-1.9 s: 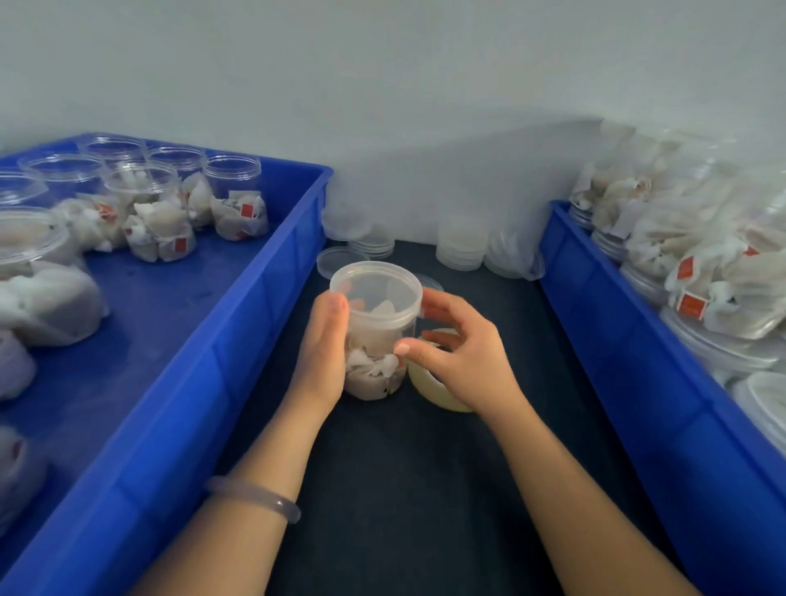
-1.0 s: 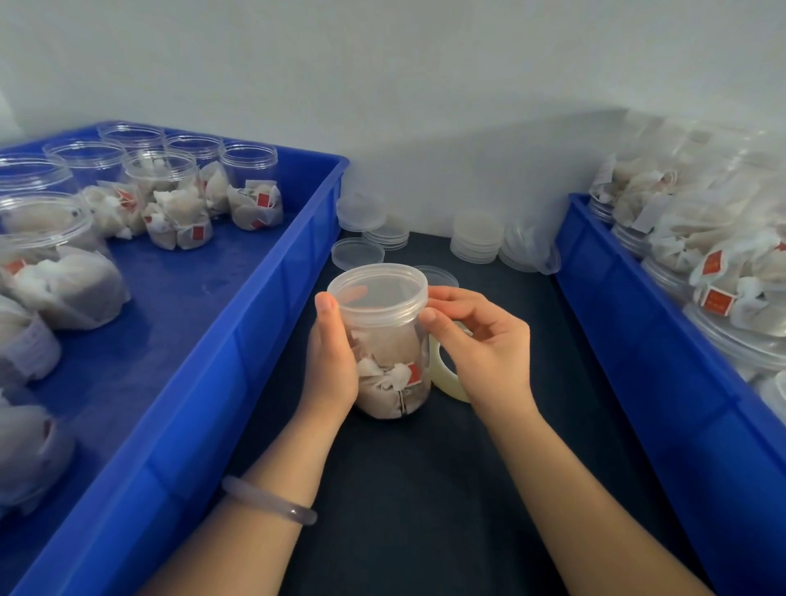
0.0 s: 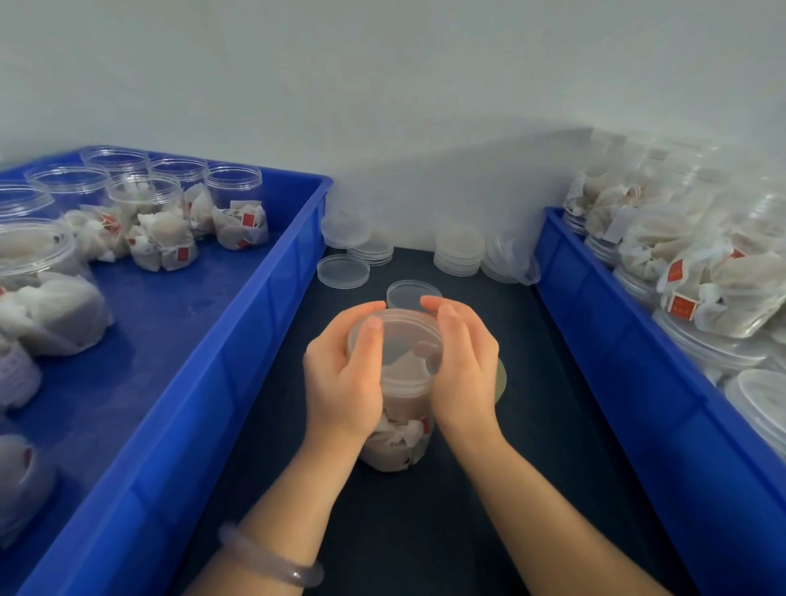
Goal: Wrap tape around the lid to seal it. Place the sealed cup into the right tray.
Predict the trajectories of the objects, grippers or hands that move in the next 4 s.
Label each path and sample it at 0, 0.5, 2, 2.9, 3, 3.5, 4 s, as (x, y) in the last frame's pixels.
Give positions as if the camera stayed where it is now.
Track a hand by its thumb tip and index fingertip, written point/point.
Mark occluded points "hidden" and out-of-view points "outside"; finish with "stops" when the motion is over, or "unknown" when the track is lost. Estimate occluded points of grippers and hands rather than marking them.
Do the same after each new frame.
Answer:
clear plastic cup of tea bags: (398, 393) (399, 388) outside outside outside outside hidden
left hand: (372, 318)/(391, 300) (365, 310)/(387, 298) outside outside outside outside (298, 160)/(325, 150)
right hand: (440, 302)/(419, 298) (427, 313)/(407, 295) outside outside outside outside (317, 156)/(319, 157)

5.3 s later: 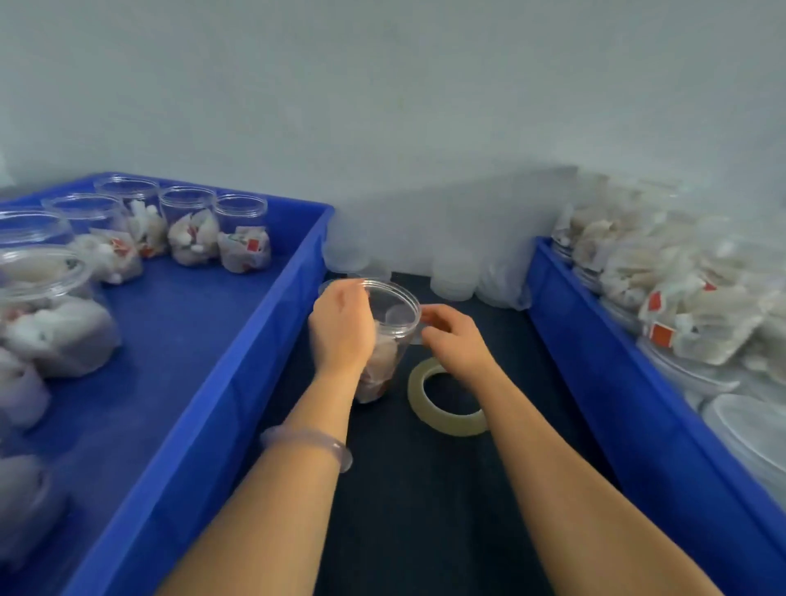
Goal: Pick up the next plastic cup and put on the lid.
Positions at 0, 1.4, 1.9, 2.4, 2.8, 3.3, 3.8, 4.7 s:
clear plastic cup of tea bags: (382, 344) (400, 402) (406, 412) (406, 409) (409, 401) (413, 400) (406, 400) (396, 359)
clear round plastic lid: (419, 332) (397, 346) (397, 350) (398, 344) (405, 341) (410, 346) (405, 346) (400, 323)
left hand: (353, 287)/(373, 293) (347, 318)/(397, 351) (389, 344)/(388, 348) (377, 336)/(385, 348) (386, 337)/(401, 352) (380, 339)/(400, 355) (377, 338)/(388, 360) (450, 407)/(439, 355)
right hand: (417, 334)/(408, 309) (375, 368)/(350, 329) (354, 368)/(350, 322) (369, 368)/(384, 307) (373, 364)/(414, 306) (369, 374)/(404, 304) (361, 368)/(411, 296) (429, 455)/(445, 406)

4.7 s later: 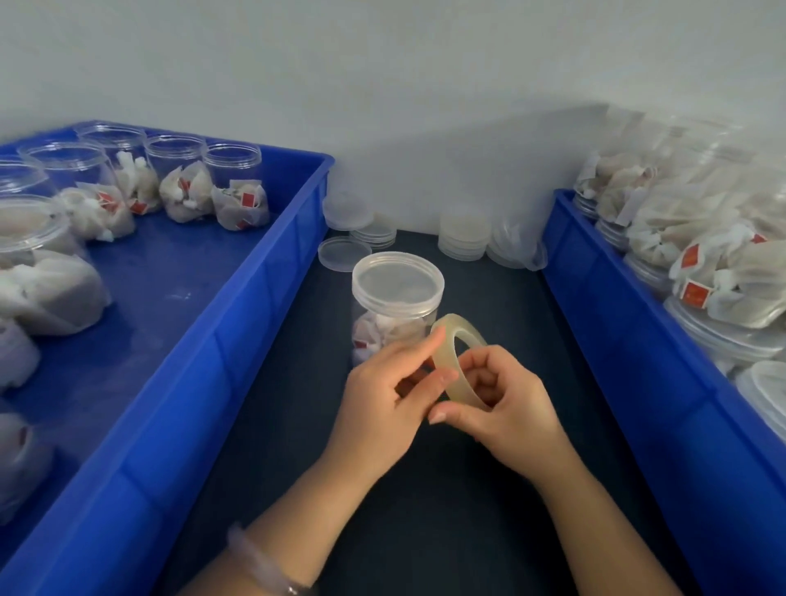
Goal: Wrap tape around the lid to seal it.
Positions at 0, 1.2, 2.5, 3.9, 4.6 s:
clear plastic cup of tea bags: (393, 320) (393, 320) (398, 327) (391, 370) (400, 386)
clear round plastic lid: (398, 280) (398, 280) (399, 279) (390, 298) (409, 313)
roll of clear tape: (464, 362) (478, 354) (448, 329) (469, 325) (500, 350)
left hand: (451, 371)/(441, 315) (441, 357)/(430, 372) (433, 319)/(392, 272) (399, 310)/(370, 272) (406, 322)/(394, 302)
right hand: (426, 421)/(447, 370) (436, 379)/(441, 337) (423, 305)/(434, 312) (418, 320)/(419, 277) (439, 340)/(419, 309)

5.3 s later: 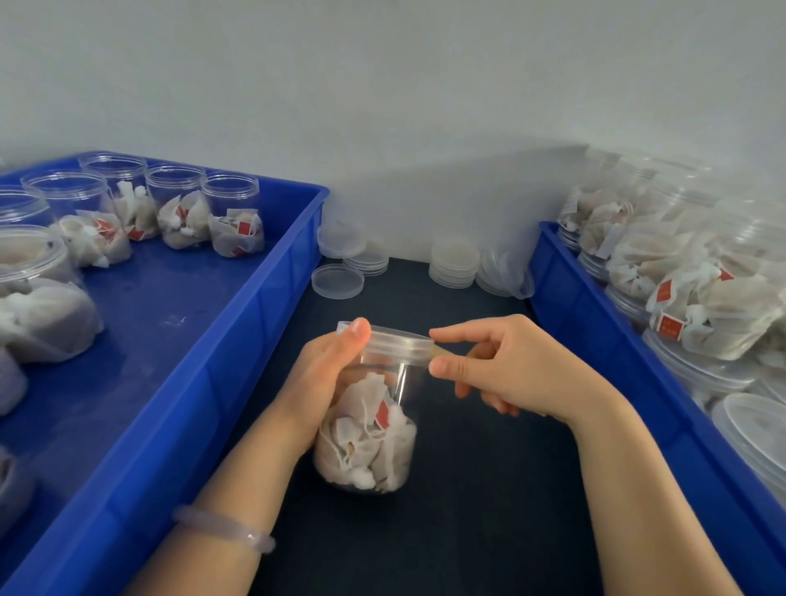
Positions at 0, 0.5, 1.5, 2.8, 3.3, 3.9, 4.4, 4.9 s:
clear plastic cup of tea bags: (372, 412) (389, 422) (389, 399) (378, 402) (386, 395) (373, 392) (378, 402) (371, 382)
roll of clear tape: (467, 369) (476, 380) (467, 363) (458, 365) (468, 368) (460, 365) (459, 361) (452, 354)
left hand: (370, 321)/(399, 346) (388, 353)/(399, 335) (409, 354)/(397, 325) (406, 369)/(379, 321) (425, 406)/(377, 301) (395, 368)/(371, 310) (404, 379)/(381, 306) (407, 371)/(379, 303)
right hand: (429, 366)/(415, 323) (425, 383)/(400, 332) (437, 358)/(420, 322) (407, 370)/(389, 337) (416, 379)/(407, 339) (426, 360)/(415, 327) (411, 363)/(403, 322) (417, 363)/(409, 306)

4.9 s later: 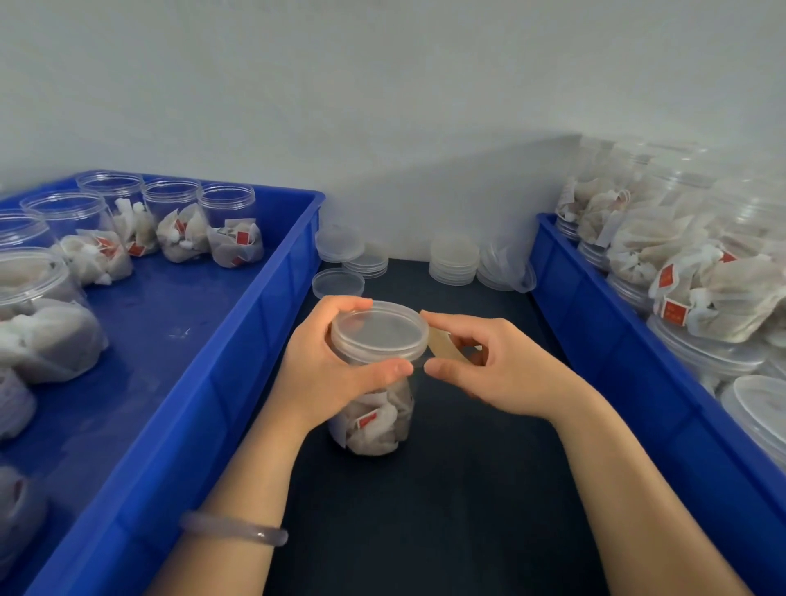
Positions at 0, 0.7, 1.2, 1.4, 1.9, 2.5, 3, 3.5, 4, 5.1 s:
clear plastic cup of tea bags: (375, 385) (377, 374) (409, 377) (402, 367) (397, 374) (418, 358) (405, 350) (396, 344) (395, 367) (414, 375)
clear round plastic lid: (379, 329) (398, 316) (451, 321) (439, 311) (438, 320) hidden hidden (396, 303) (392, 313) (416, 330)
roll of clear tape: (454, 351) (464, 350) (501, 366) (486, 353) (489, 373) (550, 371) (492, 389) stops
left hand: (409, 371)/(379, 305) (438, 358)/(417, 284) (446, 370)/(451, 300) (450, 367)/(452, 307) (442, 378)/(449, 315) (444, 331)/(431, 290) (495, 296)/(443, 261) (368, 314)/(383, 303) (342, 318)/(385, 315) (390, 289)/(416, 293)
right hand: (420, 363)/(409, 306) (415, 348)/(413, 309) (455, 363)/(436, 320) (445, 367)/(430, 310) (434, 379)/(448, 310) (459, 370)/(475, 316) (420, 383)/(443, 350) (408, 341)/(430, 304) (434, 324)/(435, 322) (461, 298)/(424, 296)

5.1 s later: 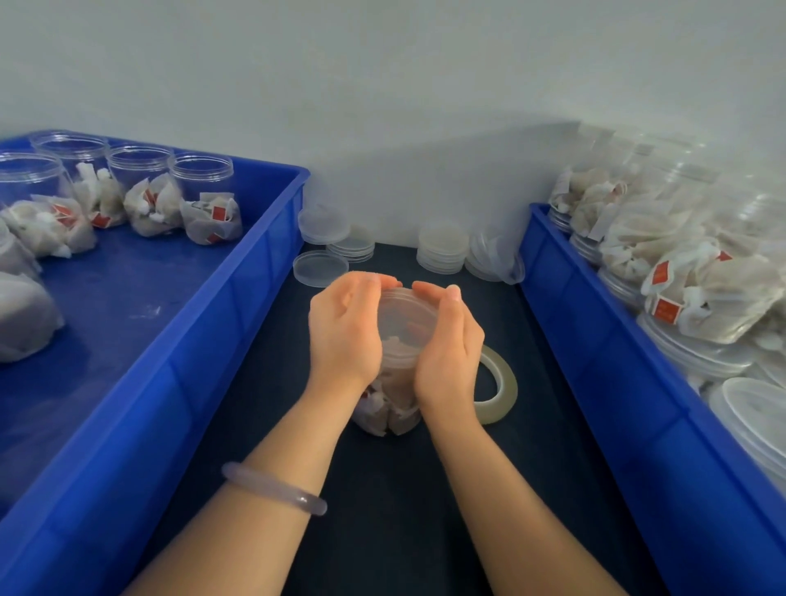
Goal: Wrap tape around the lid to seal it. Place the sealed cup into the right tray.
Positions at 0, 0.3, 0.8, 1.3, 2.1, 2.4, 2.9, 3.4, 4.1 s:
clear plastic cup of tea bags: (395, 366) (397, 366) (394, 365) (397, 365) outside outside outside outside outside
clear round plastic lid: (400, 320) (403, 317) (398, 317) (402, 316) outside outside outside outside hidden
left hand: (373, 274)/(401, 280) (373, 275)/(392, 268) (367, 285)/(389, 276) (368, 286)/(392, 274) outside outside outside outside outside
right hand: (449, 287)/(410, 283) (430, 275)/(404, 300) (433, 295)/(409, 278) (441, 299)/(415, 280) unknown

